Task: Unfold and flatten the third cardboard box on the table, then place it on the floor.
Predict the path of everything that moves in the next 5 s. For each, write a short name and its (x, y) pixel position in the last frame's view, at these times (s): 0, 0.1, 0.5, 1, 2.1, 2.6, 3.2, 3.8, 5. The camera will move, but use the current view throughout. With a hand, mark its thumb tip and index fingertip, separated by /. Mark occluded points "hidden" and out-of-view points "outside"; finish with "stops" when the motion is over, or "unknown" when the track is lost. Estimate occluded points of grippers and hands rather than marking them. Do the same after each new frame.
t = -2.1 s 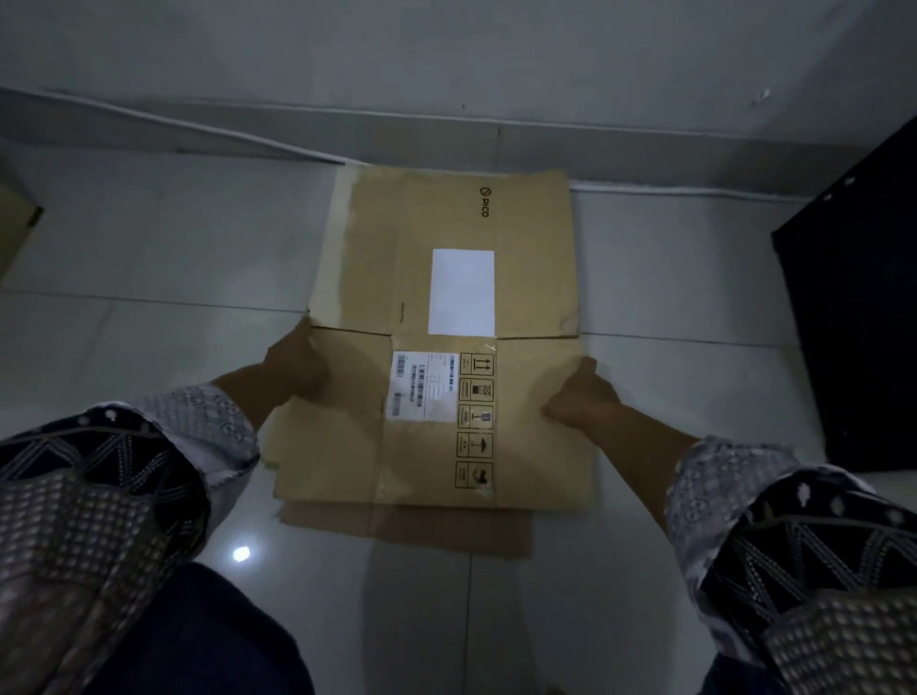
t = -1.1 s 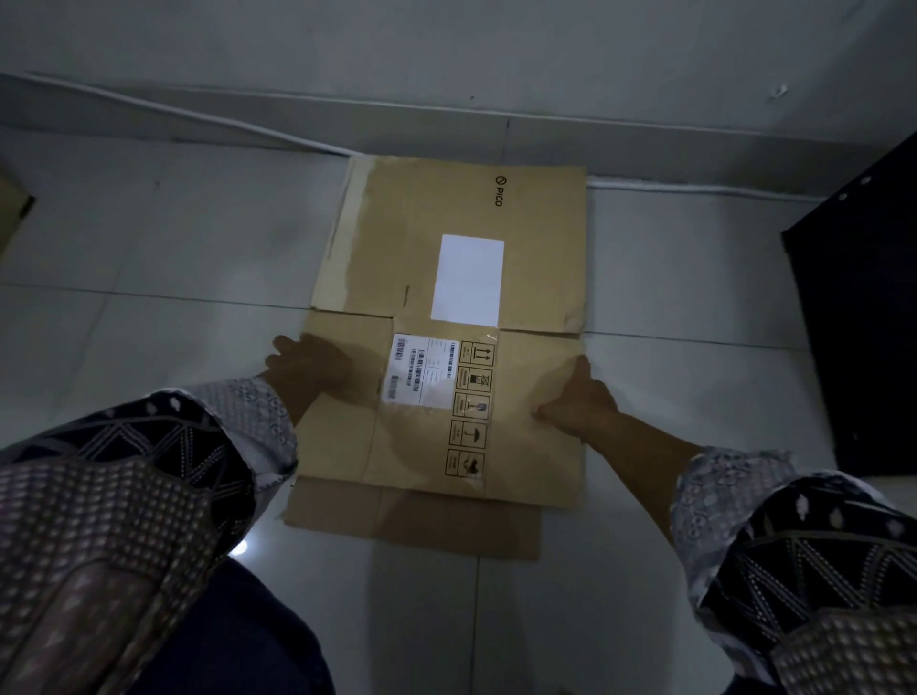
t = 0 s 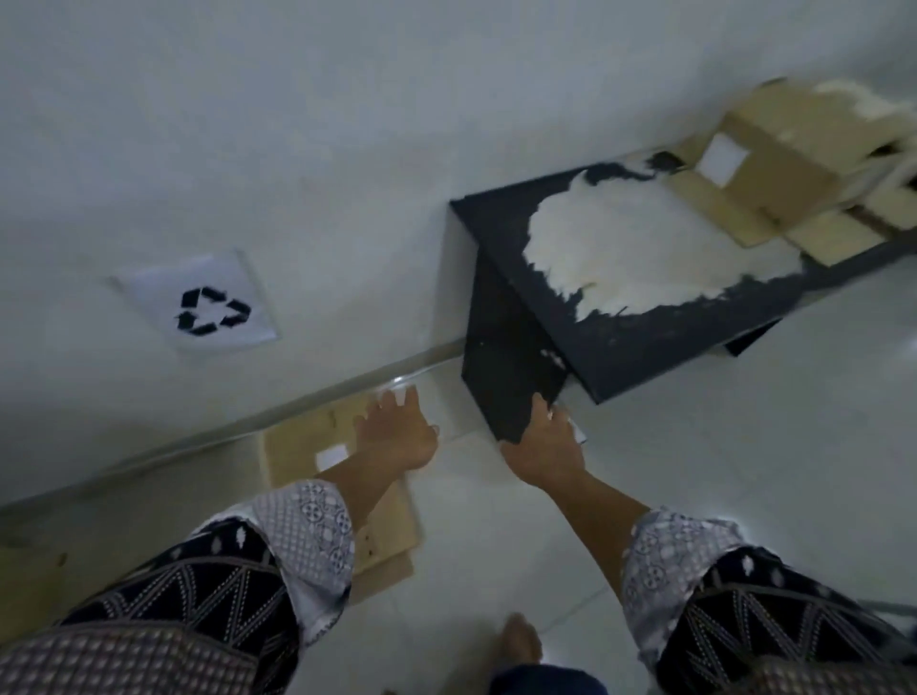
brown Pico cardboard box with white labels and torn tape marks: (788, 160) (788, 160) (788, 160) (788, 160) (788, 160) (789, 166) (770, 183) (778, 170) (750, 186)
left hand: (438, 423)/(409, 385) (477, 404)/(448, 364) (659, 323)/(620, 280) (807, 253)/(774, 216) (830, 131)/(796, 113) (805, 139)/(762, 132) (784, 159)/(745, 149) (792, 167)/(739, 154) (755, 203)/(731, 183)
right hand: (500, 437)/(541, 390) (535, 418)/(577, 374) (715, 353)/(757, 317) (858, 275)/(903, 249) (875, 131)/(885, 113) (836, 121)/(834, 116) (813, 157)/(810, 132) (860, 103)/(848, 107) (815, 152)/(795, 144)

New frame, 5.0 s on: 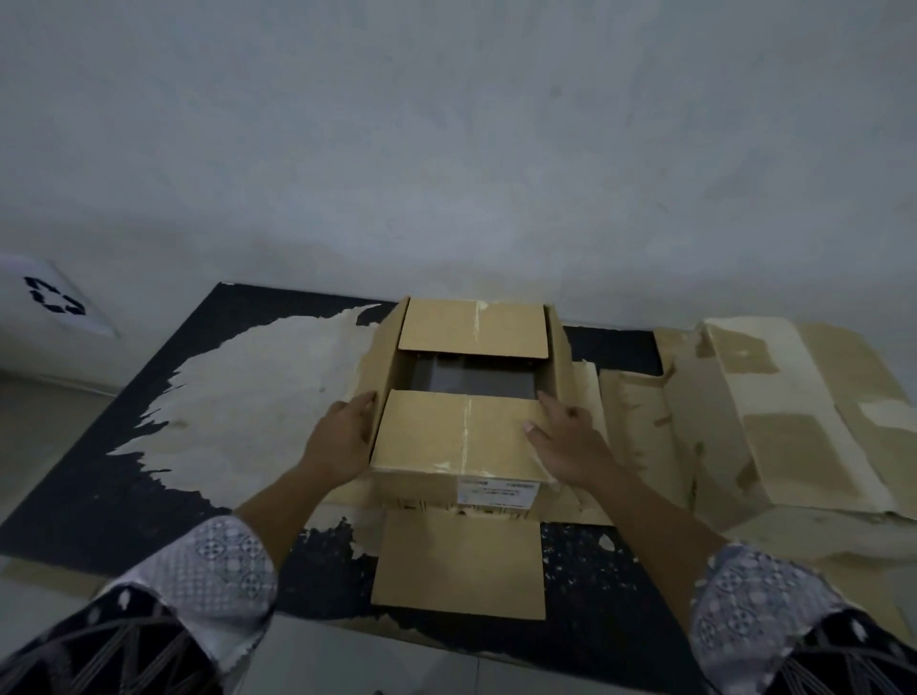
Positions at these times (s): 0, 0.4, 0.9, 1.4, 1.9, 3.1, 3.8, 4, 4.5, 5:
brown Pico cardboard box with white labels and torn tape marks: (466, 416) (471, 409) (468, 430) (472, 418) (471, 400) (475, 396) (452, 390) (447, 392) (400, 377) (405, 366)
left hand: (373, 440)/(370, 395) (365, 360)/(378, 386) (434, 497)/(413, 482) (432, 485)/(411, 479) (429, 482)/(407, 477) (602, 488)/(575, 473) (506, 403)/(497, 402) (456, 371)/(450, 377) (352, 375)/(366, 339) (322, 355)/(340, 329)
right hand: (528, 416)/(542, 388) (566, 350)/(544, 385) (508, 505)/(521, 492) (510, 403)/(532, 356) (542, 282)/(554, 284) (602, 421)/(586, 426) (528, 474)/(507, 500) (521, 447)/(487, 457) (433, 378)/(439, 378) (414, 329)/(437, 339)

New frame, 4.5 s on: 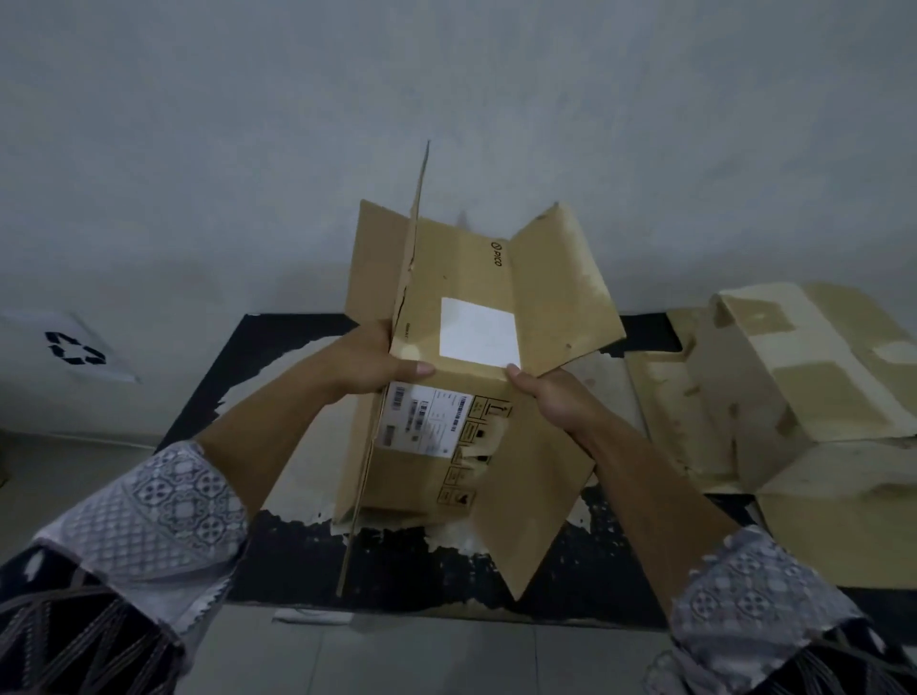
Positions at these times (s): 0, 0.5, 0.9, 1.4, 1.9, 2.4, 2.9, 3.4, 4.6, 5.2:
brown Pico cardboard box with white labels and torn tape marks: (458, 373) (455, 360) (420, 365) (474, 396) (459, 419) (463, 431) (471, 442) (468, 444) (400, 420) (185, 430)
left hand: (437, 365)/(439, 335) (412, 350)/(415, 329) (387, 355)/(388, 326) (442, 373)/(441, 362) (402, 424)/(406, 409) (372, 435)/(358, 421) (368, 495)/(346, 478) (382, 436)/(368, 428) (290, 394)/(279, 392) (37, 412)/(54, 395)
right hand: (507, 362)/(505, 365) (492, 317)/(505, 327) (458, 340)/(483, 341) (525, 379)/(525, 389) (512, 435)/(507, 428) (569, 430)/(584, 412) (534, 504)/(556, 467) (523, 430)/(527, 409) (500, 380)/(514, 378) (302, 376)/(328, 368)

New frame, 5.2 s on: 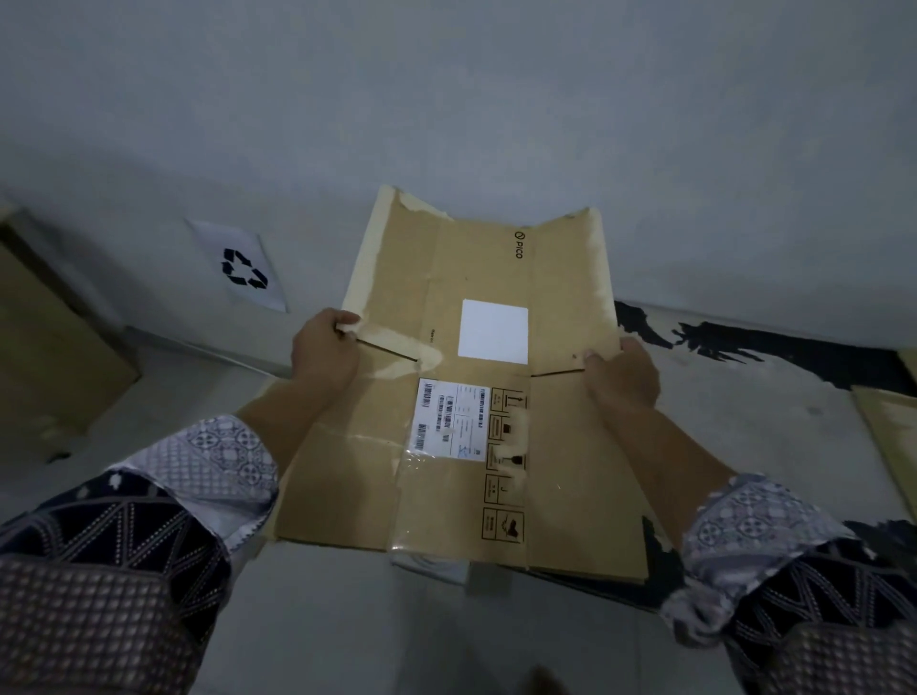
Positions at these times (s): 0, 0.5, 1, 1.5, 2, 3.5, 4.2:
brown Pico cardboard box with white labels and torn tape marks: (470, 380) (365, 328) (247, 310) (102, 325) (142, 373) (238, 473) (246, 463)
left hand: (344, 334)/(353, 320) (279, 298)/(286, 279) (197, 280)/(210, 261) (95, 298)/(118, 279) (119, 355)/(135, 340) (219, 455)/(216, 439) (204, 470)/(202, 449)
right hand: (596, 350)/(611, 346) (492, 316)/(507, 320) (382, 311)/(400, 321) (249, 348)/(267, 357) (255, 391)/(268, 399) (295, 481)/(318, 474) (285, 495)/(312, 479)

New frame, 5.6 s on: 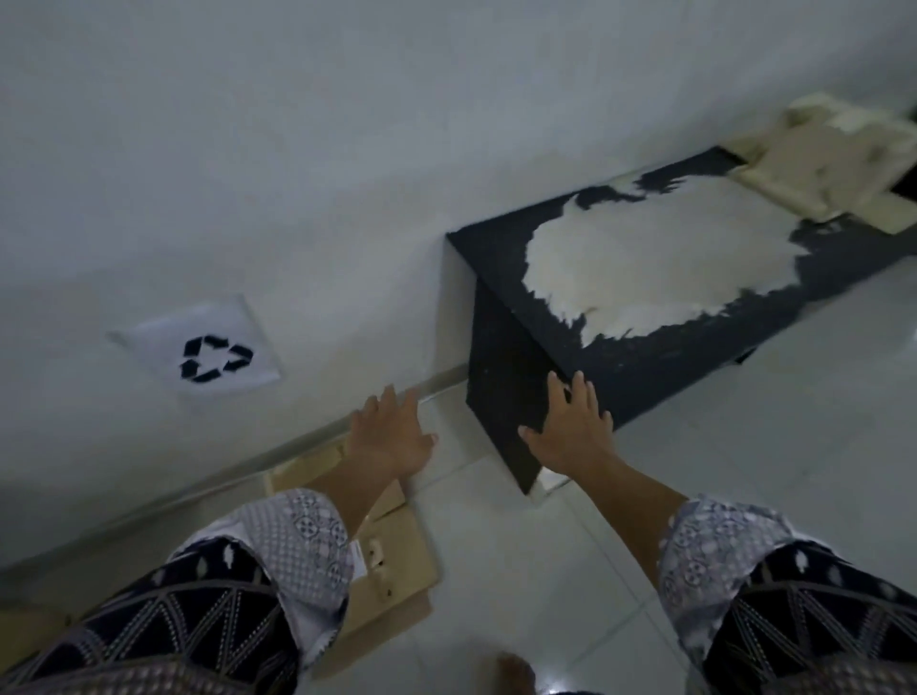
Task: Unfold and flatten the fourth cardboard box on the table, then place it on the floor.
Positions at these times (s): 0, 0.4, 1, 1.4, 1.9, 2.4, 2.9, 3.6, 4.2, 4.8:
worn cardboard box with pale peeled patches: (834, 158) (834, 158) (834, 158) (834, 158) (834, 158) (837, 145) (831, 145) (819, 155) (835, 142) (813, 160)
left hand: (436, 429)/(412, 381) (630, 341)/(602, 289) (849, 258)/(821, 217) (858, 209)/(830, 182) (872, 155)/(846, 132) (859, 133)/(821, 120) (866, 127)/(830, 117) (864, 145)/(816, 128) (862, 133)/(807, 127) (855, 132)/(814, 148)
right hand: (520, 422)/(556, 369) (693, 351)/(741, 310) (894, 276)/outside (895, 218)/outside (901, 153)/outside (889, 116)/(894, 108) (877, 117)/(878, 114) (862, 132)/(863, 116) (911, 64)/(891, 83) (886, 111)/(848, 136)

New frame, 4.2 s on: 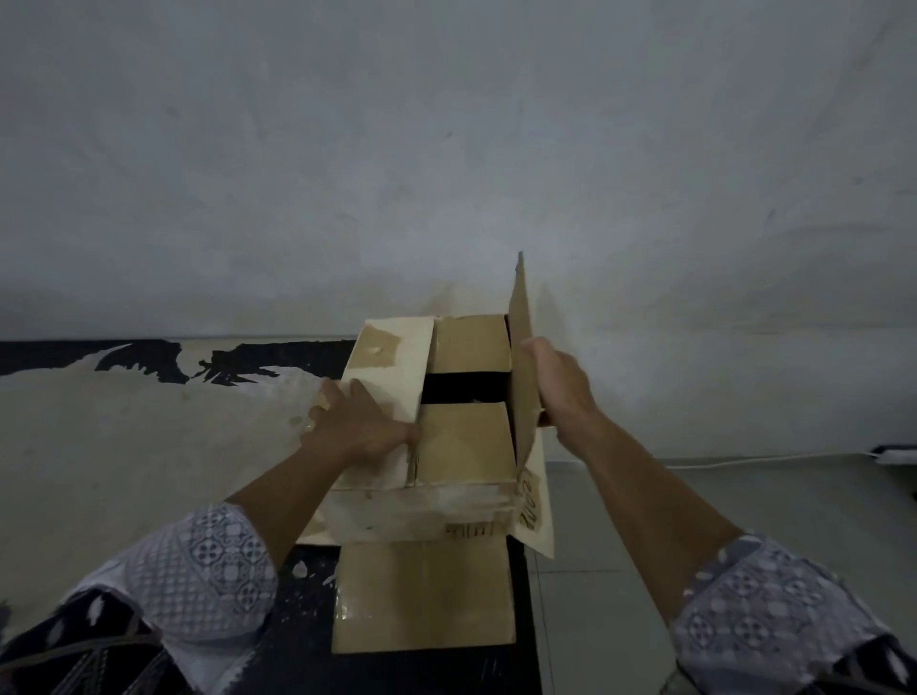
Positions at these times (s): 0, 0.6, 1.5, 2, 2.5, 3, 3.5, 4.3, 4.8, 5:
worn cardboard box with pale peeled patches: (437, 423) (415, 433) (397, 427) (385, 439) (390, 447) (395, 437) (397, 428) (380, 429) (349, 435) (329, 441)
left hand: (423, 436)/(352, 379) (384, 430)/(345, 422) (316, 446)/(299, 416) (319, 390)/(302, 427) (355, 539)/(327, 534) (326, 514)/(323, 519) (328, 516)/(323, 510) (473, 502)/(453, 432) (378, 452)/(374, 450) (325, 487)/(311, 430)
right hand: (529, 340)/(510, 361) (466, 415)/(509, 417) (445, 437)/(462, 405) (452, 406)/(447, 402) (431, 545)/(448, 535) (468, 378)/(471, 358) (433, 341)/(452, 310) (542, 426)/(532, 427) (424, 512)/(394, 525) (388, 510)/(386, 497)

